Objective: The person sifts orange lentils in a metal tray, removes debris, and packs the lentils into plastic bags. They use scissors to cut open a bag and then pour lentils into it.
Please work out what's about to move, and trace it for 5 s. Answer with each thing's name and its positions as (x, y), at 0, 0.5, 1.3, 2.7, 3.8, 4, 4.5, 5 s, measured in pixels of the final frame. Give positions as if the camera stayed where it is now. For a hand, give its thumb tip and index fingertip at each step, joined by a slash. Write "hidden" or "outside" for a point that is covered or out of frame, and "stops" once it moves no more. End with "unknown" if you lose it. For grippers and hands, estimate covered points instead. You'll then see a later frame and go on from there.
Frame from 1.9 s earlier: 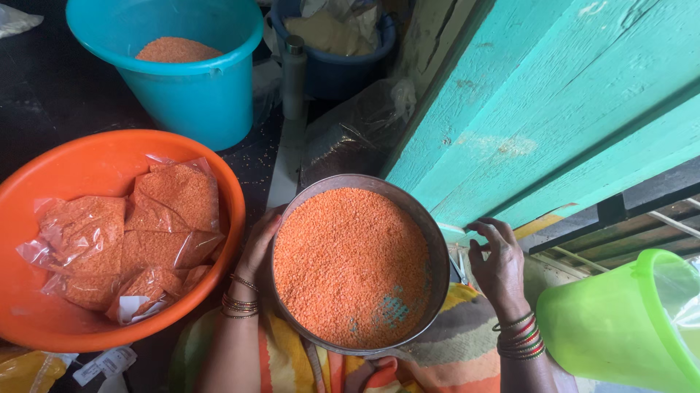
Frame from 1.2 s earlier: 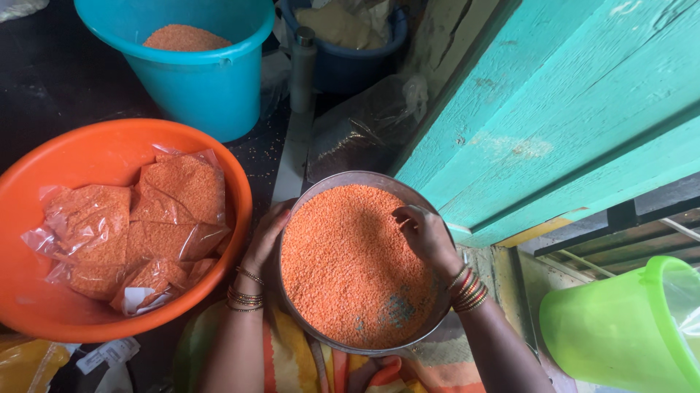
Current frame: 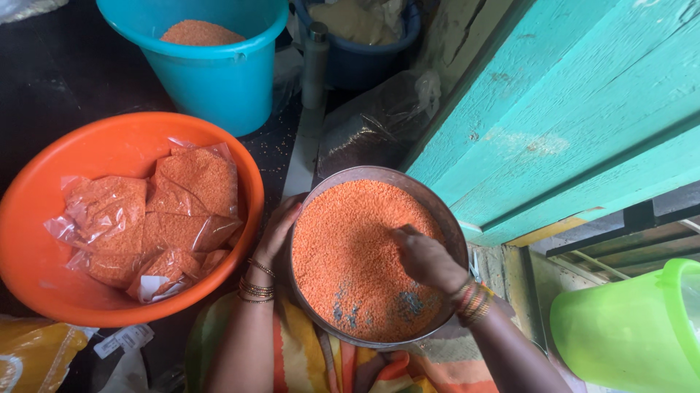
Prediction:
right hand: (408, 246)/(389, 230) (384, 326)/(361, 322) (313, 307)/(307, 301) (397, 221)/(384, 209) (365, 201)/(358, 205) (366, 198)/(357, 204) (358, 220)/(351, 220) (376, 203)/(365, 199)

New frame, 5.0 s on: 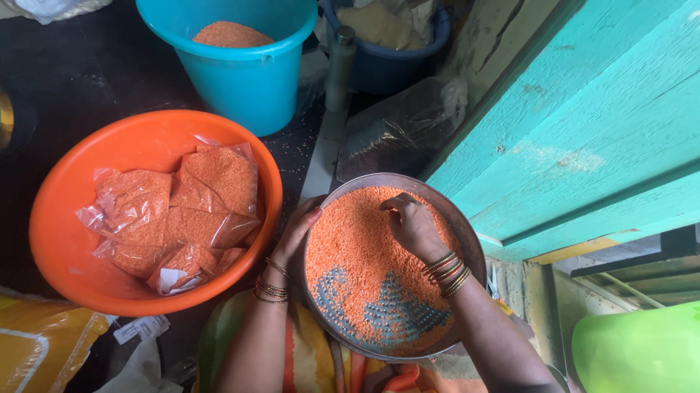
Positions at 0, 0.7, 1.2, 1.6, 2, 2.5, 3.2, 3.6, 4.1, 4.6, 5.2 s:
left hand: (319, 209)/(332, 197) (317, 208)/(331, 197) (318, 209)/(332, 198) (318, 210)/(331, 199) (318, 209)/(332, 197) (319, 210)/(332, 198) (318, 209)/(332, 197) (319, 211)/(333, 198) (317, 211)/(331, 198) (318, 211)/(330, 200) (326, 234)/(329, 208)
right hand: (393, 213)/(383, 209) (403, 202)/(389, 196) (397, 213)/(385, 206) (382, 228)/(371, 233) (396, 237)/(380, 234) (384, 225)/(373, 209) (319, 263)/(318, 254) (330, 244)/(325, 237) (342, 228)/(330, 227) (504, 231)/(501, 215) (465, 249)/(461, 241)

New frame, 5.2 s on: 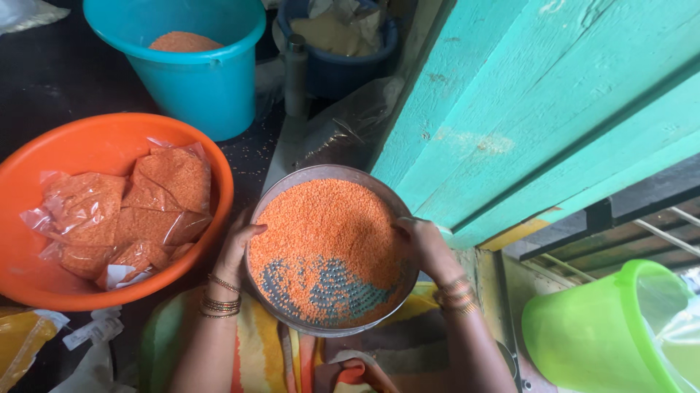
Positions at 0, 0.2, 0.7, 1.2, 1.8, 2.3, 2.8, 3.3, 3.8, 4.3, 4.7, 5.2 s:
left hand: (263, 226)/(269, 203) (259, 229)/(268, 206) (261, 232)/(269, 209) (249, 222)/(239, 206) (379, 221)/(381, 218) (381, 225)/(383, 222) (391, 211)/(392, 208) (391, 222)/(391, 224) (437, 226)/(437, 223) (404, 205)/(408, 187) (486, 346)/(482, 298) (393, 200)/(377, 208)
right hand: (398, 234)/(395, 227) (381, 227)/(383, 225) (382, 221)/(383, 218) (413, 202)/(405, 195) (415, 211)/(412, 203) (417, 213)/(415, 205) (430, 212)/(428, 204) (441, 212)/(441, 203) (446, 210)/(446, 202) (420, 213)/(444, 180) (428, 211)/(443, 181) (414, 247)/(414, 230)

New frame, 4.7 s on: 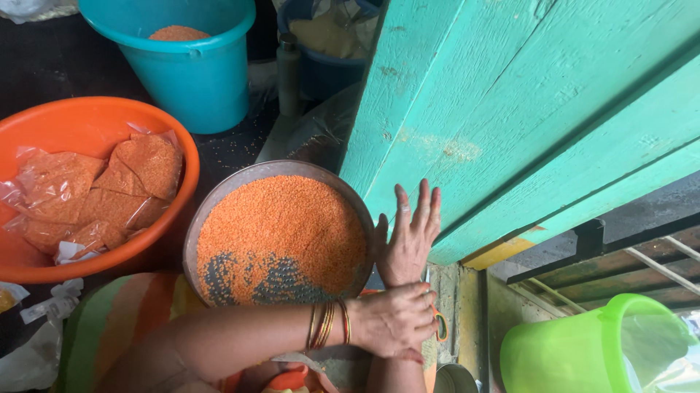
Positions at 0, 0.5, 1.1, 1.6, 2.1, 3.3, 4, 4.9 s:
round metal sieve tray of orange lentils: (280, 247) (280, 247) (300, 250) (289, 252) (254, 262) (284, 251) (280, 251) (278, 251)
left hand: (427, 367)/(433, 314) (349, 199)/(335, 207) (225, 239)/(225, 222) (211, 253)/(218, 233) (178, 262)/(194, 254) (204, 252)/(220, 248) (201, 256)/(214, 252) (196, 250)/(213, 246)
right hand: (382, 215)/(397, 184) (365, 251)/(363, 232) (373, 222)/(382, 204) (374, 234)/(369, 208) (347, 243)/(346, 210) (371, 241)/(371, 208) (370, 244)/(371, 216) (367, 249)/(366, 229)

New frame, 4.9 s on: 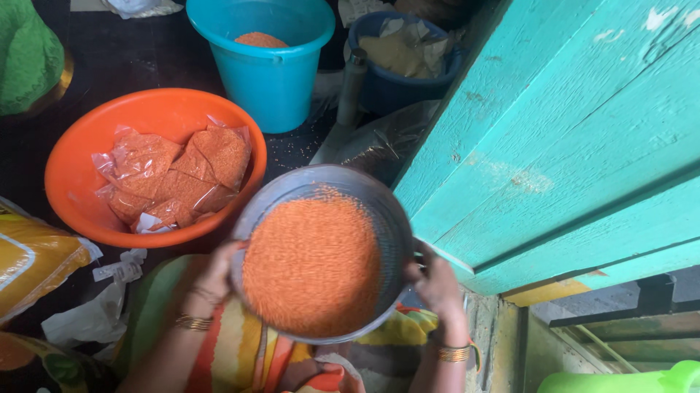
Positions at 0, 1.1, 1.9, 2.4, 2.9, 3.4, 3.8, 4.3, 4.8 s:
round metal sieve tray of orange lentils: (323, 254) (361, 260) (343, 255) (351, 260) (346, 259) stops
left hand: (246, 241)/(260, 240) (291, 250)/(303, 248) (268, 250)/(279, 241) (278, 251)/(274, 231) (338, 246)/(340, 246) (339, 256)/(339, 253) (347, 245)/(347, 242) (339, 228)/(342, 235) (344, 242)/(339, 240)
right hand: (411, 267)/(411, 246) (444, 266)/(445, 261) (431, 269)/(431, 264) (434, 272)/(430, 261) (428, 266)/(427, 254) (424, 264)/(427, 258) stops

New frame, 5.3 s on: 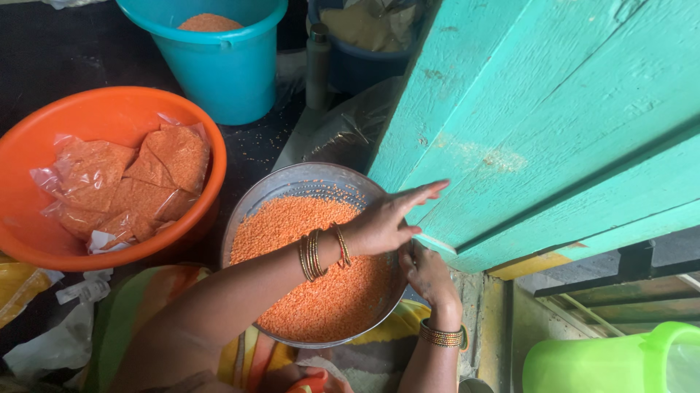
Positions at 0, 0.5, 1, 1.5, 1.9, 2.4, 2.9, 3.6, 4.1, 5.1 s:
round metal sieve tray of orange lentils: (316, 254) (313, 253) (312, 252) (315, 254) (313, 254) (313, 254) (318, 256) (328, 255) (327, 259) (338, 262)
left hand: (413, 224)/(430, 203) (338, 218)/(337, 221) (344, 210)/(344, 209) (336, 197)/(341, 203) (337, 196)/(342, 204) (334, 210)/(342, 205) (298, 192)/(306, 176) (242, 222)/(257, 224) (239, 223)/(252, 220) (246, 224)/(254, 224)
right hand: (403, 250)/(407, 252) (400, 249)/(403, 249) (400, 248)/(403, 248) (401, 249)/(404, 249) (400, 250)/(403, 248) (399, 251)/(404, 249) (402, 253)/(405, 244) (350, 228)/(345, 215) (323, 218)/(323, 212) (363, 241)/(357, 235)

